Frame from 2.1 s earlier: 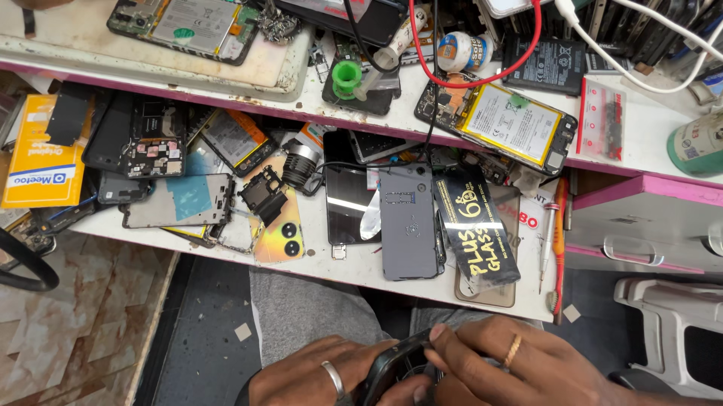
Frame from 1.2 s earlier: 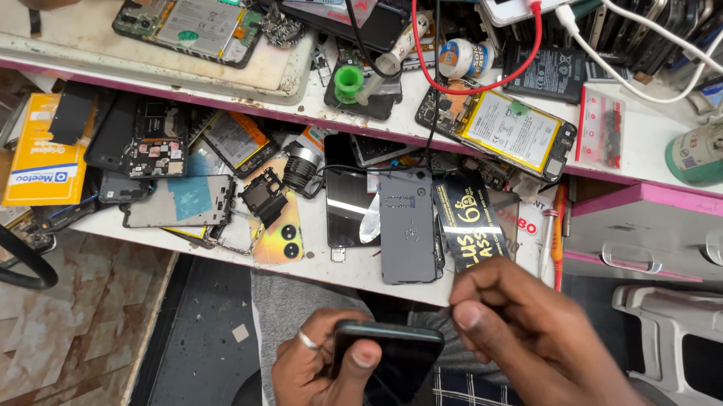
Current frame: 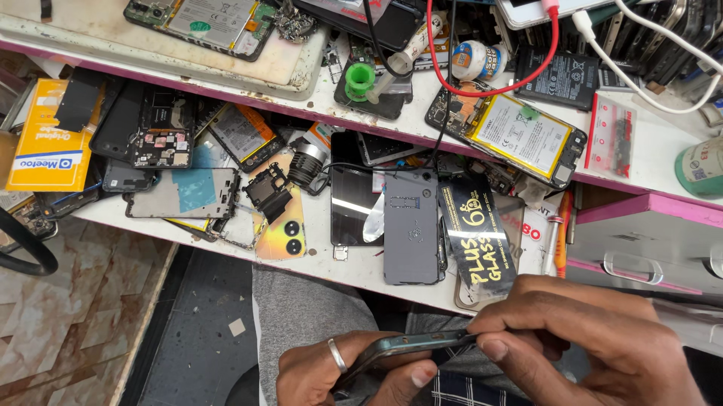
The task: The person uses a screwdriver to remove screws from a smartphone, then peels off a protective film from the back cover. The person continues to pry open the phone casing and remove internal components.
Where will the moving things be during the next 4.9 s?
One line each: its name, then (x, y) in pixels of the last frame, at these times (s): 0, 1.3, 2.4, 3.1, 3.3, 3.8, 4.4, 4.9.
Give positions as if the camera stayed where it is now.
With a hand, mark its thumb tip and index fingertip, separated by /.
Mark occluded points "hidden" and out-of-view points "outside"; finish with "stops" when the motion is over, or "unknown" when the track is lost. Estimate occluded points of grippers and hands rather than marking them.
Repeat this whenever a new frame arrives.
black smartphone: (401, 355) (394, 348) (387, 324) (324, 303) (320, 310) (313, 307) (384, 325) (401, 328)
thin metal pry tool: (472, 336) (502, 317) (437, 321) (424, 330) (421, 333) (412, 339) (444, 254) hidden
left hand: (425, 364)/(411, 345) (408, 341)/(402, 323) (366, 282)/(382, 276) (278, 274)/(285, 252) (283, 290)/(288, 263) (255, 282)/(271, 249) (324, 258)/(415, 241) (351, 256)/(425, 260)
right hand: (489, 343)/(488, 328) (479, 323)/(481, 306) (447, 331)/(442, 313) (429, 359)/(434, 350) (436, 354)/(440, 342) (428, 348)/(426, 347) (432, 278)/(430, 244) (434, 267)/(433, 237)

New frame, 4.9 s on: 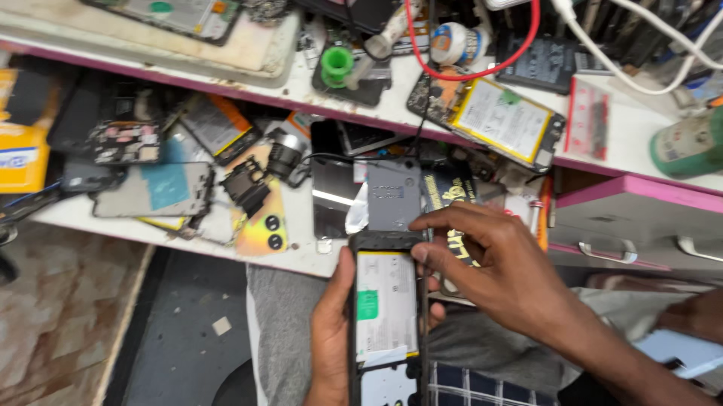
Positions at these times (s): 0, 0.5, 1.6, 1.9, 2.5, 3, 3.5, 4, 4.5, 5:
black smartphone: (387, 321) (426, 330) (420, 245) hidden hidden hidden (356, 268) (390, 244) (383, 250) (362, 241)
black plastic phone frame: hidden hidden hidden hidden hidden hidden hidden hidden (387, 248) (366, 237)
left hand: (334, 252)/(408, 251) (386, 260)/(451, 259) (301, 154)/(468, 170) (324, 197)/(454, 219) (244, 224)/(378, 238) (210, 245)/(351, 255) (276, 193)/(382, 202) (313, 182)/(405, 173) (304, 187)/(395, 181) (275, 187)/(354, 189)
right hand: (418, 258)/(415, 227) (462, 277)/(453, 257) (695, 355)/(677, 327) (683, 366)/(654, 333) (709, 384)/(651, 343) outside/(649, 343) (482, 241)/(495, 214) (436, 258)/(437, 241) (432, 261)/(436, 250) (415, 325)/(398, 282)

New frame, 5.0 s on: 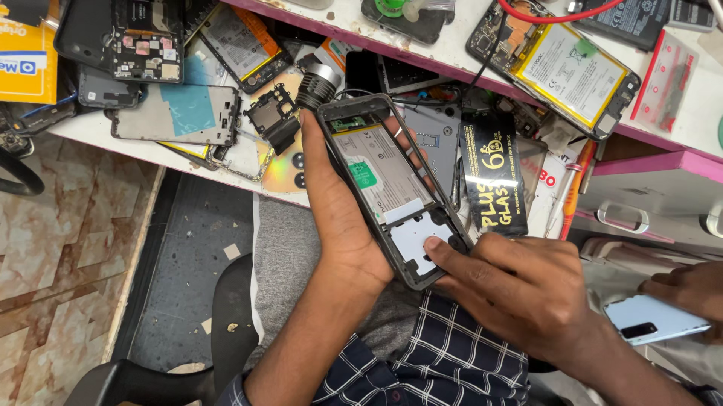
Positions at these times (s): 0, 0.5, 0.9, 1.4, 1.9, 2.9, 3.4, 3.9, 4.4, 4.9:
black smartphone: (392, 189) (421, 182) (415, 186) (416, 189) (408, 184) (485, 242) (482, 236) (448, 249) (462, 249) (446, 236)
black plastic phone frame: (398, 186) (426, 176) (419, 174) (420, 180) (411, 178) (489, 235) (486, 228) (451, 241) (463, 241) (447, 227)
thin metal pry tool: hidden hidden (577, 182) (516, 216) (506, 215) hidden hidden hidden (552, 218) (529, 211)
left hand: (293, 113)/(388, 127) (356, 129)/(401, 133) (376, 152)/(411, 140) (383, 157)/(416, 147) (379, 155)/(415, 155) (501, 259)/(489, 223) (489, 247)/(474, 228) (474, 262)/(470, 237) (483, 262)/(468, 239) (464, 244)/(454, 231)
right hand: (438, 285)/(431, 241) (494, 244)/(500, 209) (570, 198)/(558, 155) (530, 217)/(541, 202) (520, 220)/(533, 207) (519, 260)/(536, 216) (591, 198)/(556, 188) (527, 244)/(521, 213) (547, 237)/(538, 220) (535, 228)/(523, 204)

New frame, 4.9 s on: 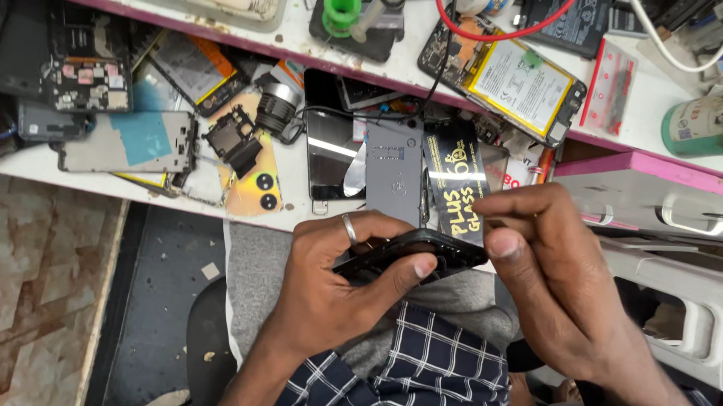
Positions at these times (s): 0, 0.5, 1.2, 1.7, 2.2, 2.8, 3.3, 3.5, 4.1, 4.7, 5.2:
black smartphone: (411, 257) (404, 263) (403, 274) (402, 283) (385, 265) (394, 291) (396, 311) (398, 314) (389, 305) (369, 296) (336, 277)
black plastic phone frame: (412, 248) (405, 252) (411, 260) (412, 272) (396, 254) (400, 288) (401, 309) (405, 314) (424, 284) (377, 237) (346, 239)
thin metal pry tool: (493, 223) (468, 251) hidden hidden hidden hidden hidden hidden (510, 186) hidden hidden
left hand: (429, 264)/(419, 251) (437, 272)/(427, 254) (435, 274)/(423, 260) (427, 275)/(417, 262) (415, 282)/(406, 247) (390, 225)/(434, 220) (357, 226)/(433, 232) (364, 234)/(427, 248) (352, 225)/(432, 217) (336, 244)/(374, 195) (351, 252)/(316, 200)
right hand: (498, 240)/(487, 216) (475, 257)/(475, 245) (472, 264)/(462, 254) (467, 273)/(449, 254) (450, 280)/(455, 261) (443, 238)/(440, 204) (415, 250)/(428, 244) (427, 254)/(446, 252) (468, 222)/(480, 222) (420, 303)/(428, 255) (379, 362)/(395, 315)

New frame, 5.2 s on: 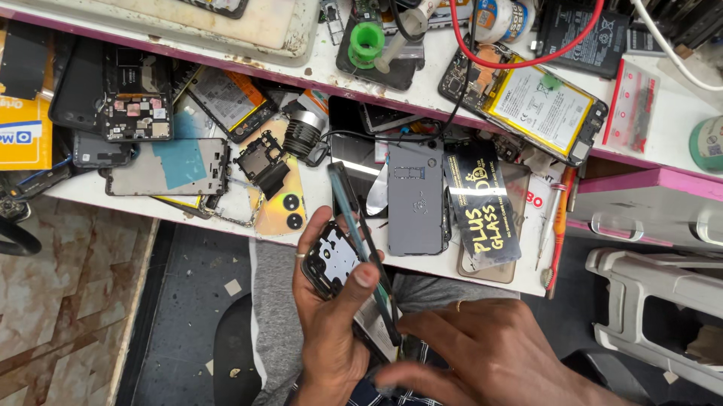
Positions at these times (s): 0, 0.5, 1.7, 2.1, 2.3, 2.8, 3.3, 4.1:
black smartphone: (352, 291) (355, 288) (343, 330) (351, 326) (350, 324) (354, 321) (367, 321) (375, 325)
black plastic phone frame: (365, 254) (376, 243) (436, 200) (430, 196) (417, 197) stops
thin metal pry tool: hidden hidden hidden hidden hidden (550, 211) (526, 251) (526, 259)
left hand: (368, 266)/(333, 216) (379, 267)/(329, 210) (264, 246)/(321, 229) (275, 244)/(336, 229) (279, 241)/(342, 230) (279, 238)/(352, 226) (302, 239)/(373, 228) (308, 241)/(392, 227)
right hand: (396, 376)/(411, 329) (411, 338)/(426, 322) (482, 235)/(484, 251) (466, 237)/(469, 254) (456, 242)/(463, 259) (555, 212)/(544, 217) (530, 239)/(539, 241) (532, 244)/(540, 248)

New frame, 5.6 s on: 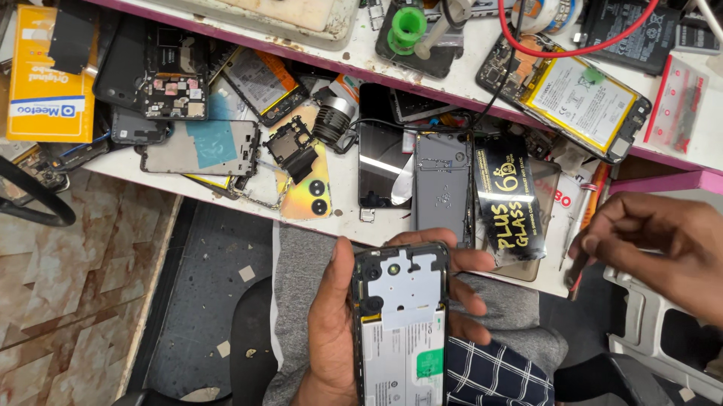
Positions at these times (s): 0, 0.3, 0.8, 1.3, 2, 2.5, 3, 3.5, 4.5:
black smartphone: (401, 333) (436, 348) (457, 359) (453, 357) (450, 356) (450, 359) (465, 375) (479, 376) (437, 346)
thin metal pry tool: (577, 276) (523, 272) hidden hidden hidden hidden (514, 334) (519, 351) (503, 298)
left hand: (332, 241)/(451, 237) (378, 260)/(485, 270) (404, 278)/(504, 289) (397, 276)/(499, 282) (392, 275)/(489, 276) (396, 280)/(488, 283) (447, 302)/(515, 337) (455, 305)/(517, 348) (396, 262)/(464, 264)
right hand: (587, 246)/(585, 240) (561, 280)/(539, 257) (535, 300)/(524, 285) (519, 327)/(512, 298) (514, 302)/(511, 284) (515, 303)/(506, 281) (533, 336)/(512, 334) (533, 343)/(521, 349) (475, 334)/(477, 268)

